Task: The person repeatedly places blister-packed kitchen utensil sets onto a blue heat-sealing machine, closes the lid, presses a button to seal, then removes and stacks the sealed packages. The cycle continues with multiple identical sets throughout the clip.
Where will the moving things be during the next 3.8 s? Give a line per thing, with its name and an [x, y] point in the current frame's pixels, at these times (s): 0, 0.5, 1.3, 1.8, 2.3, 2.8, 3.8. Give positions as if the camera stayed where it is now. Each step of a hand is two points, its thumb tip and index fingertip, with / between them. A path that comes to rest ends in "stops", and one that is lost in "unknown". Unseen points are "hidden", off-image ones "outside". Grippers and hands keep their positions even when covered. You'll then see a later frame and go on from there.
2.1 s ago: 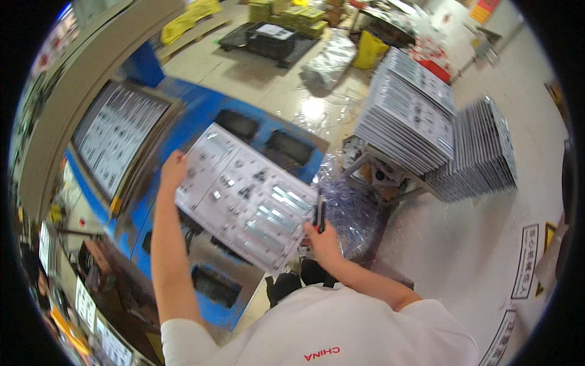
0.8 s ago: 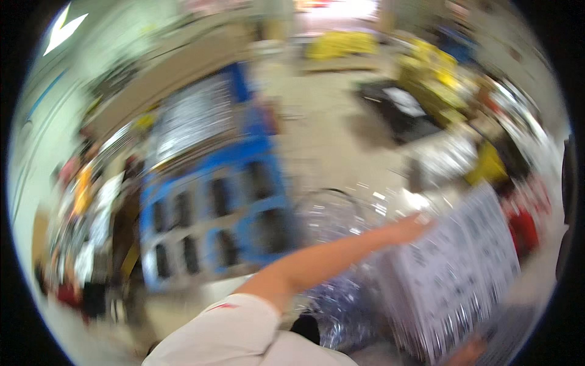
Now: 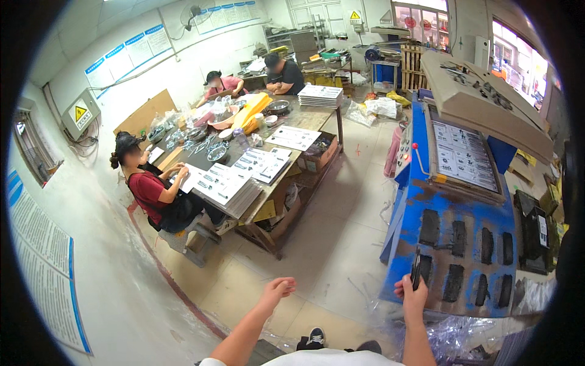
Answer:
black utility knife: [416, 270] [450, 243] hidden hidden [520, 217] [520, 217] [510, 209]
white hardware kit card: [466, 171] [466, 171] [466, 171] [468, 190] [469, 214] [467, 243] [471, 243]
white hardware kit card: [459, 144] [459, 144] [459, 144] [462, 156] [466, 172] [469, 191] [467, 219]
metal film clamp frame with red-knob lever: [462, 157] [462, 157] [440, 145] [437, 149] [432, 154] [472, 161] [472, 161]
left hand: [289, 281]/[295, 279] [329, 242]/[335, 245] [416, 130]/[425, 140] [439, 135]/[443, 141] [433, 160]/[437, 166] [437, 211]/[435, 225] [429, 197]/[426, 200]
right hand: [409, 277]/[406, 281] [444, 247]/[442, 250] [468, 201]/[469, 207] [473, 209]/[474, 215] [469, 217]/[471, 223] [461, 303]/[461, 311] [505, 236]/[506, 246]

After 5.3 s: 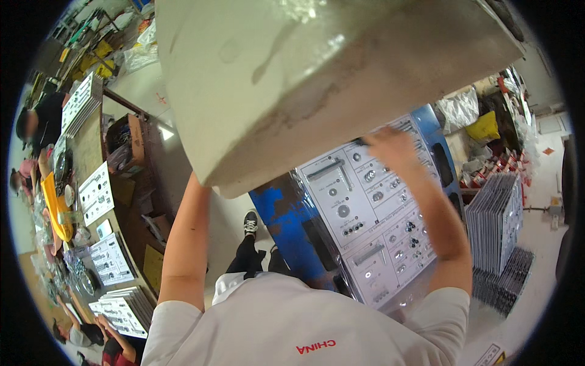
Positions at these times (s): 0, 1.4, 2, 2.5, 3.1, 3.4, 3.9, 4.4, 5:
black utility knife: [362, 141] hidden hidden [427, 174] [441, 169] [352, 199] [340, 184] [323, 190] [297, 198]
left hand: [226, 119]/[226, 124] [148, 161]/[152, 157] [191, 217]/[195, 218] [230, 193]/[236, 192] [227, 158]/[233, 158] [218, 109]/[218, 103] [218, 102]/[212, 99] [208, 156]/[203, 149] [213, 110]/[208, 103]
right hand: [377, 149]/[373, 136] [126, 195]/[119, 185] [279, 216]/[275, 222] [432, 169]/[430, 156] [433, 163]/[441, 164] [363, 200]/[367, 193] [359, 193]/[363, 183] [389, 156]/[390, 140] [311, 205]/[315, 189]

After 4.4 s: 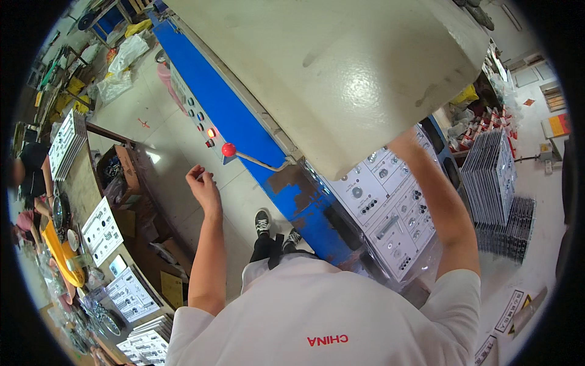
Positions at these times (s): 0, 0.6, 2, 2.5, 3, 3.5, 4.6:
black utility knife: [326, 170] [306, 179] hidden hidden hidden [304, 336] hidden
white hardware kit card: [144, 351] hidden [167, 341] [162, 345] [161, 342] [148, 329] [235, 115]
left hand: [206, 172]/[199, 167] [201, 130]/[195, 124] [163, 352]/[162, 349] [149, 334]/[153, 333] [150, 336]/[154, 335] [136, 334]/[141, 334] [203, 141]/[205, 142]
right hand: [373, 133]/[370, 118] [313, 191]/[313, 178] [198, 326]/[198, 322] [191, 324]/[194, 321] [191, 322]/[193, 321] [183, 303]/[186, 302] [321, 76]/[323, 77]

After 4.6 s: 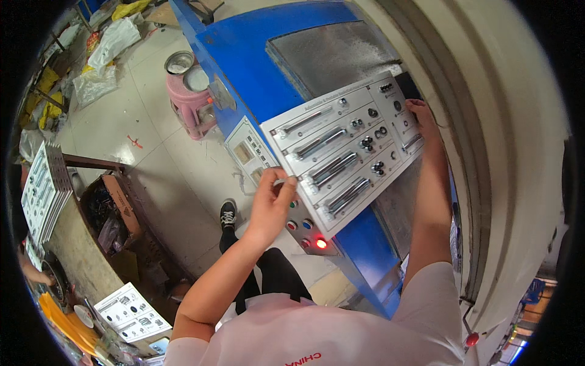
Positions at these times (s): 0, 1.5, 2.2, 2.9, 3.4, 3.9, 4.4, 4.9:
white hardware kit card: [347, 146] [342, 161] [334, 162] [330, 160] [323, 166] [323, 166] [334, 152] [341, 155]
white hardware kit card: hidden [257, 75] [257, 75] [257, 75] [260, 82] [266, 83] [262, 76] [272, 79]
left hand: [293, 179]/[291, 178] [296, 222]/[295, 202] [275, 201]/[279, 207] [249, 171]/[256, 174] [250, 156]/[252, 173] [259, 164]/[261, 175] [242, 148]/[239, 150] [202, 88]/[199, 67]
right hand: [405, 101]/[404, 101] [413, 79]/[414, 73] [379, 95]/[373, 87] [381, 90]/[373, 80] [346, 45]/[336, 36] [316, 29]/[303, 22] [388, 164]/[388, 155] [340, 244]/[353, 234]

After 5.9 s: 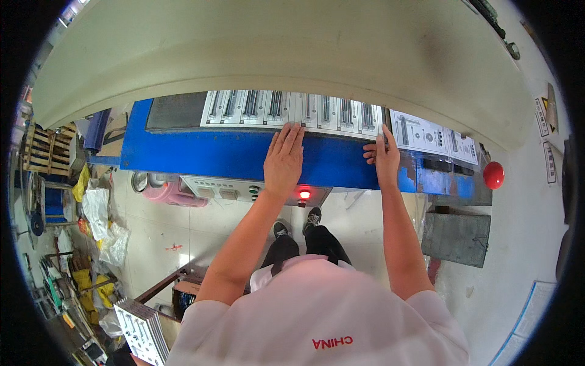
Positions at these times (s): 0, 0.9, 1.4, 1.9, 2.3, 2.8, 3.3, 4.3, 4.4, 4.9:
black utility knife: [439, 111] [439, 111] [439, 111] [439, 111] [439, 111] [453, 149] [467, 187] [453, 137] [436, 155] [414, 176]
white hardware kit card: [462, 148] [462, 148] [463, 124] [466, 123] [464, 115] [469, 113] [464, 115] [439, 104] stops
white hardware kit card: [420, 135] [420, 135] [421, 105] [439, 111] [454, 151] [462, 164] [462, 165] [449, 163] stops
white hardware kit card: [344, 114] [347, 72] stops
white hardware kit card: [251, 108] [290, 55] stops
clear plastic film offcut: hidden hidden [477, 133] [471, 131] [459, 86] [444, 75] [444, 75] [444, 75] [444, 75] [437, 70]
left hand: [304, 147]/[305, 127] [299, 208]/[293, 207] [389, 141]/[383, 138] [386, 159]/[384, 160] [456, 201]/[456, 202] [464, 199]/[461, 195] [466, 197]/[464, 191] [453, 212]/[447, 212] [434, 210]/[427, 207] [408, 189]/[409, 192]
right hand: [380, 136]/[382, 126] [423, 238]/[419, 233] [473, 214]/[470, 211] [468, 125]/[462, 120] [460, 92]/[452, 84] [465, 150]/[462, 148] [477, 181]/[475, 180] [466, 136]/[463, 136] [455, 151]/[451, 151] [432, 165]/[427, 163]

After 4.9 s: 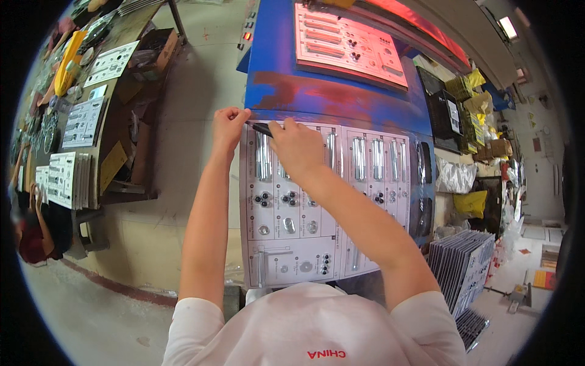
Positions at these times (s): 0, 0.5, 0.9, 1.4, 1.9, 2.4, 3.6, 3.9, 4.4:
black utility knife: [262, 129] [354, 133] [417, 148] [414, 150] [412, 282] [378, 209] [329, 187] [351, 219] [378, 262]
white hardware kit card: [291, 203] [291, 203] [291, 203] [291, 203] [291, 203] [291, 203] [231, 192] [222, 145] [379, 203]
clear plastic film offcut: [419, 178] [420, 181] [422, 180] [387, 181] [413, 188] hidden hidden hidden hidden
left hand: [246, 109]/[242, 119] [244, 105]/[237, 110] [236, 98]/[228, 101] [406, 134]/[397, 124] [483, 155]/[490, 146] [359, 225]/[356, 218] [165, 227]/[168, 227] [147, 141]/[151, 140] [379, 114]/[375, 108]
right hand: [279, 141]/[280, 128] [364, 146]/[366, 135] [421, 157]/[425, 147] [418, 156]/[415, 145] [406, 288]/[405, 275] [383, 222]/[384, 199] [336, 210]/[341, 208] [302, 155]/[305, 151] [370, 265]/[363, 266]

